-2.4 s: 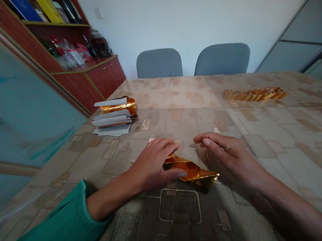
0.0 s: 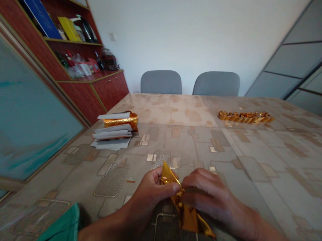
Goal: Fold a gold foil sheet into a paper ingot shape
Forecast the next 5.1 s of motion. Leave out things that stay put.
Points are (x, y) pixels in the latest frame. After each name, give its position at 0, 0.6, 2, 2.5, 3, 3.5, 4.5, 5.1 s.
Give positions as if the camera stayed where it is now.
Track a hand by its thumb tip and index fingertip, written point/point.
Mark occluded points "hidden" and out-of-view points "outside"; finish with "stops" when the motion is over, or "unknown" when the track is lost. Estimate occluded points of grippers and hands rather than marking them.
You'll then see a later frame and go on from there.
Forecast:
folded gold foil sheet: (180, 197) (178, 192) (186, 196) (186, 205) (185, 193) (175, 169) (177, 178) (179, 181)
left hand: (185, 185)/(184, 179) (181, 181)/(173, 178) (184, 195)/(178, 187) (184, 204)/(181, 206) (181, 192)/(177, 198) (175, 168)/(171, 169) (179, 180)/(178, 175) (180, 181)/(178, 179)
right hand: (186, 196)/(182, 197) (186, 198)/(178, 195) (192, 204)/(194, 203) (188, 205)/(191, 213) (186, 184)/(190, 193) (188, 185)/(176, 181) (188, 189)/(175, 183) (187, 203)/(177, 196)

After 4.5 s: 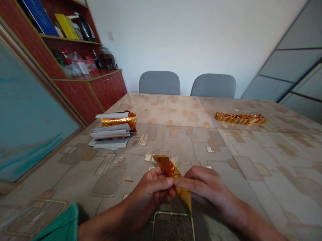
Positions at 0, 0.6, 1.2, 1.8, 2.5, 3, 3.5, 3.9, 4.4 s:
left hand: (177, 179)/(175, 174) (177, 180)/(176, 178) (179, 182)/(175, 175) (177, 178)/(178, 179) (179, 178)/(181, 180) (177, 175)/(179, 180) (175, 175)/(176, 182) (178, 175)/(182, 180) (178, 175)/(182, 178)
right hand: (186, 188)/(172, 181) (185, 201)/(175, 194) (181, 181)/(182, 189) (182, 179)/(185, 189) (179, 183)/(184, 191) (178, 184)/(182, 183) (178, 188)/(182, 189) (178, 188)/(183, 194) (177, 191)/(182, 194)

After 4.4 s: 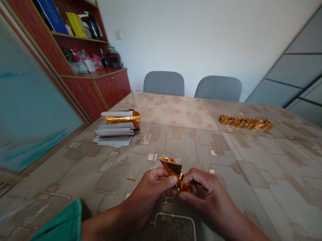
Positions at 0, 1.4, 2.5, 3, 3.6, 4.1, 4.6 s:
left hand: (182, 177)/(185, 180) (181, 177)/(182, 181) (180, 177)/(181, 178) (181, 176)/(180, 177) (179, 173)/(179, 176) (181, 178)/(180, 179) (181, 175)/(181, 176)
right hand: (179, 193)/(184, 196) (181, 187)/(187, 195) (181, 181)/(188, 190) (184, 181)/(185, 189) (180, 188)/(185, 192) (182, 183)/(188, 192) (193, 171)/(184, 181)

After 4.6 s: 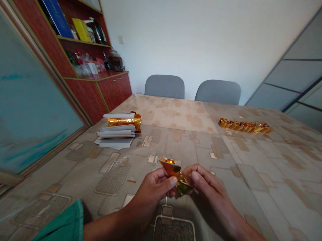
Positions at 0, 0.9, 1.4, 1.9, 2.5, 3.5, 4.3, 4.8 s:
folded gold foil sheet: (177, 177) (185, 193) (188, 190) (178, 178) (179, 178) (187, 210) (188, 208) (178, 178)
left hand: (181, 177)/(182, 178) (186, 191)/(174, 190) (182, 192)/(185, 191) (176, 175)/(173, 179) (180, 177)/(172, 178) (190, 202)/(181, 210) (189, 203)/(176, 202) (178, 177)/(171, 178)
right hand: (192, 173)/(184, 183) (182, 184)/(184, 184) (185, 180)/(186, 179) (195, 174)/(187, 165) (190, 177)/(184, 172) (178, 193)/(181, 202) (185, 183)/(189, 196) (189, 190)/(175, 184)

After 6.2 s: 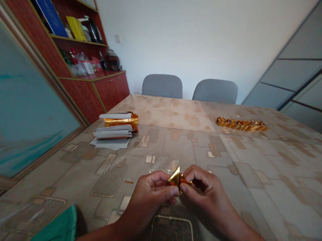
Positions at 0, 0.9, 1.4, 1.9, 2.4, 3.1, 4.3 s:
left hand: (183, 186)/(176, 189) (182, 184)/(180, 191) (182, 185)/(179, 185) (177, 180)/(177, 180) (175, 179)/(174, 182) (177, 179)/(175, 181) (178, 178)/(173, 184)
right hand: (182, 184)/(187, 193) (176, 189)/(181, 197) (184, 185)/(186, 192) (179, 188)/(182, 186) (179, 185)/(184, 196) (179, 185)/(180, 195) (177, 186)/(184, 198)

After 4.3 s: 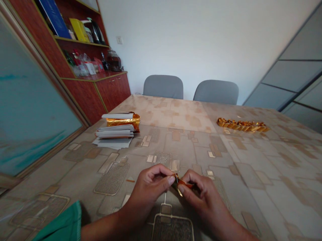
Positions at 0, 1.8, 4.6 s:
folded gold foil sheet: (178, 183) (178, 180) (186, 193)
left hand: (179, 177)/(174, 183) (182, 181)/(172, 177) (181, 190)/(179, 194)
right hand: (178, 185)/(185, 197) (182, 183)/(184, 192) (190, 186)/(185, 197)

